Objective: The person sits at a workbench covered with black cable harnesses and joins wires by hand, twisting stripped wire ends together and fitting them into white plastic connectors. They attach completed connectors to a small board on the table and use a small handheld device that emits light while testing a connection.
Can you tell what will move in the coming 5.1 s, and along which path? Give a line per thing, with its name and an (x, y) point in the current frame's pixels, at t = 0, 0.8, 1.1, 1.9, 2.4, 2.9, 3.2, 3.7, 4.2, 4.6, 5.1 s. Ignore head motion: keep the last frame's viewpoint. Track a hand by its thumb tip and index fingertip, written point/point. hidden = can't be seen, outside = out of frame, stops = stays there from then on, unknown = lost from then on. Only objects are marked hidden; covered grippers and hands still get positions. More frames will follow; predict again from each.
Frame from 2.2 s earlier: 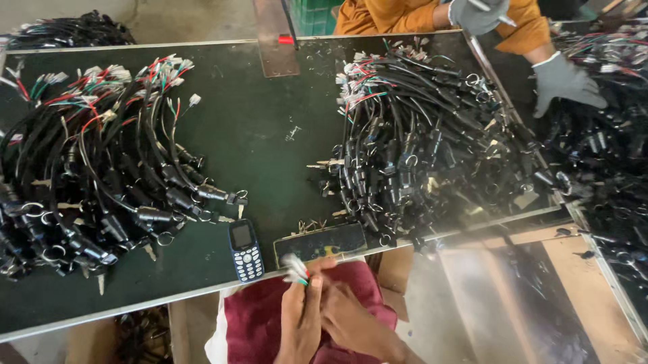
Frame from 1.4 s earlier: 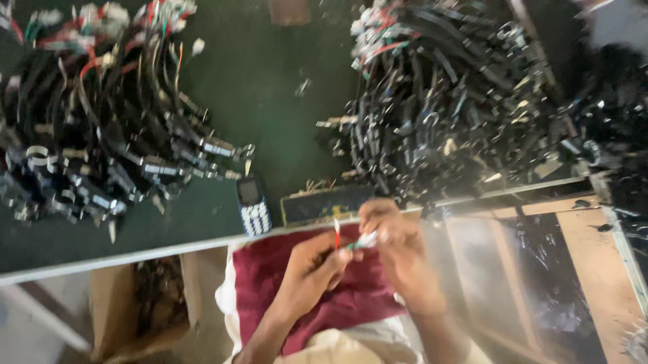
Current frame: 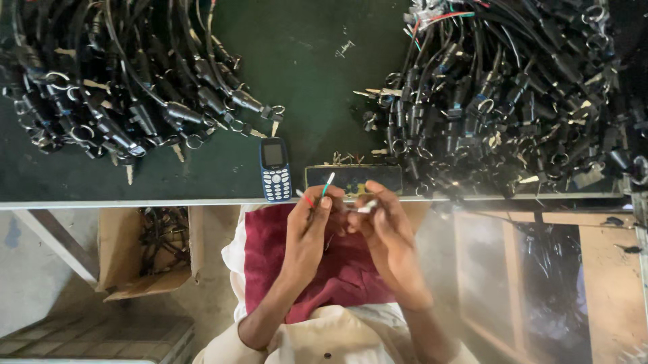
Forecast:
black ignition switch cable harness: (332, 215) (351, 226) (354, 241) (352, 216) (358, 223) (364, 225) (364, 225) (365, 227) (363, 231) (352, 232) (351, 232)
left hand: (328, 201)/(339, 198) (348, 220)/(360, 224) (351, 242)/(353, 247) (355, 217)/(356, 214) (360, 227)/(365, 221) (362, 230)/(364, 227) (360, 231)/(360, 233) (363, 232)/(363, 235) (361, 237)/(363, 233) (356, 231)/(357, 231) (356, 213)/(355, 216)
right hand: (376, 211)/(371, 195) (363, 226)/(351, 210) (360, 236)/(346, 218) (362, 210)/(353, 203) (365, 214)/(354, 210) (370, 219)/(359, 213) (367, 222)/(362, 222) (376, 224)/(375, 227) (376, 231)/(375, 232) (383, 241)/(377, 223) (387, 223)/(381, 223)

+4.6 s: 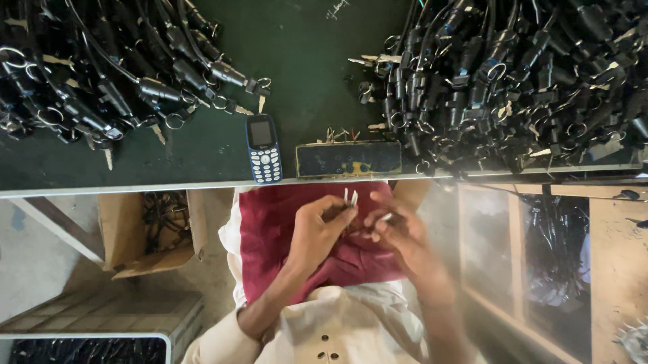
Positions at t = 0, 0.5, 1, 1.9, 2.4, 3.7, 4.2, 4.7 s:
left hand: (354, 211)/(354, 211) (354, 192)/(353, 194) (353, 187)/(352, 190) (352, 184)/(350, 187) (353, 185)/(351, 188) (347, 192)/(342, 193) (340, 188)/(336, 195) (337, 184)/(341, 196)
right hand: (381, 222)/(376, 202) (386, 201)/(380, 201) (369, 193)/(364, 202) (372, 187)/(361, 194) (373, 183)/(361, 196) (362, 189)/(358, 189) (360, 190)/(357, 191) (372, 198)/(362, 196)

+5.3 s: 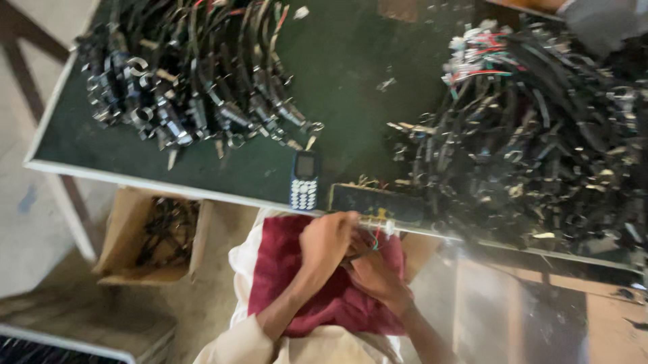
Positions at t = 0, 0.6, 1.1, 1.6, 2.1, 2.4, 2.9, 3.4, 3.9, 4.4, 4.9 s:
black ignition switch cable harness: (356, 253) (329, 249) (346, 250) (345, 244) (337, 248) (385, 302) (268, 81) stops
black ignition switch cable harness: hidden hidden hidden hidden hidden hidden hidden hidden (557, 93) (476, 158) (378, 235)
keys on a ring: hidden (391, 289) (551, 274) (423, 261) (409, 271) (362, 219) (289, 138) stops
left hand: (352, 218)/(351, 225) (378, 297)/(371, 280) (386, 294)/(387, 266) (379, 286)/(382, 258) (383, 285)/(391, 254) outside/(413, 344) (254, 127)/(277, 91) (344, 259)/(360, 252) (345, 282)/(361, 272) (372, 228)/(375, 197) (375, 237)/(383, 246)
right hand: (344, 264)/(341, 250) (402, 304)/(393, 284) (525, 274)/(515, 253) (421, 253)/(431, 252) (401, 260)/(404, 259) (443, 286)/(434, 262) (549, 280)/(551, 257) (559, 130)/(557, 134) (558, 102)/(568, 92) (435, 233)/(432, 220) (402, 229)/(389, 210)

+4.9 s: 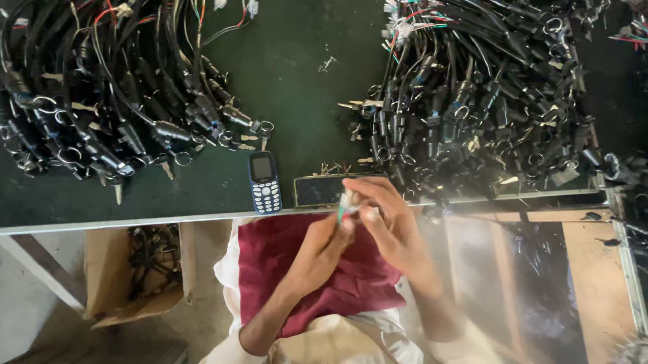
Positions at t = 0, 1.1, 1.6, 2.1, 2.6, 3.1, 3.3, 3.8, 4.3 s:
black ignition switch cable harness: (349, 220) (347, 231) (346, 231) (353, 232) (356, 240) (356, 242) (356, 243) stops
left hand: (347, 223)/(358, 229) (344, 223)/(352, 230) (342, 220)/(359, 220) (356, 237)/(359, 233) (357, 245)/(357, 247) (351, 244)/(355, 242) (356, 248)/(357, 251) (351, 247)/(347, 254) (348, 252)/(349, 259)
right hand: (369, 211)/(354, 193) (375, 237)/(361, 229) (377, 253)/(374, 247) (368, 225)/(361, 220) (364, 230)/(353, 224) (358, 242)/(349, 226) (366, 233)/(361, 229) (362, 237)/(357, 239) (352, 248)/(350, 233)

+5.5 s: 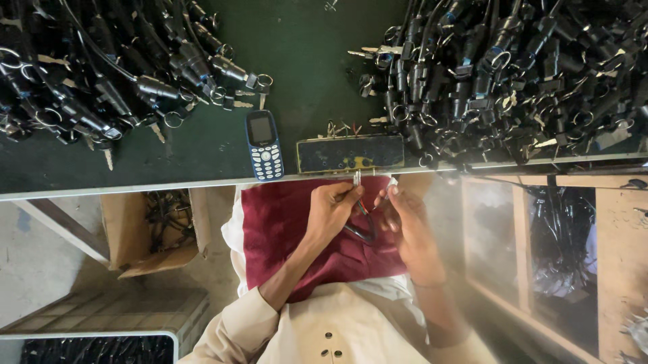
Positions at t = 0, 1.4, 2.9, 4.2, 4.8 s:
left hand: (360, 189)/(360, 200) (346, 187)/(345, 190) (352, 185)/(344, 198) (340, 177)/(332, 191) (338, 173)/(343, 185)
right hand: (393, 190)/(381, 203) (362, 191)/(362, 197) (363, 180)/(358, 180) (373, 181)/(364, 181) (350, 224)/(335, 215)

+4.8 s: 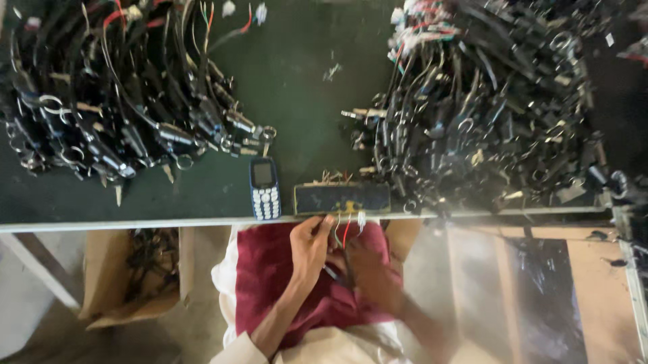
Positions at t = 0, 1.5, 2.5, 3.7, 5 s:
black ignition switch cable harness: (344, 271) (309, 243) (312, 260) (311, 267) (316, 259)
keys on a ring: hidden (382, 281) (431, 244) (422, 294) (418, 292)
left hand: (330, 218)/(335, 230) (367, 290)/(364, 276) (362, 307)/(378, 275) (371, 302)/(378, 276) (364, 297)/(363, 274)
right hand: (340, 269)/(326, 259) (394, 297)/(388, 276) (421, 257)/(405, 260) (406, 282)/(407, 276) (420, 287)/(420, 282)

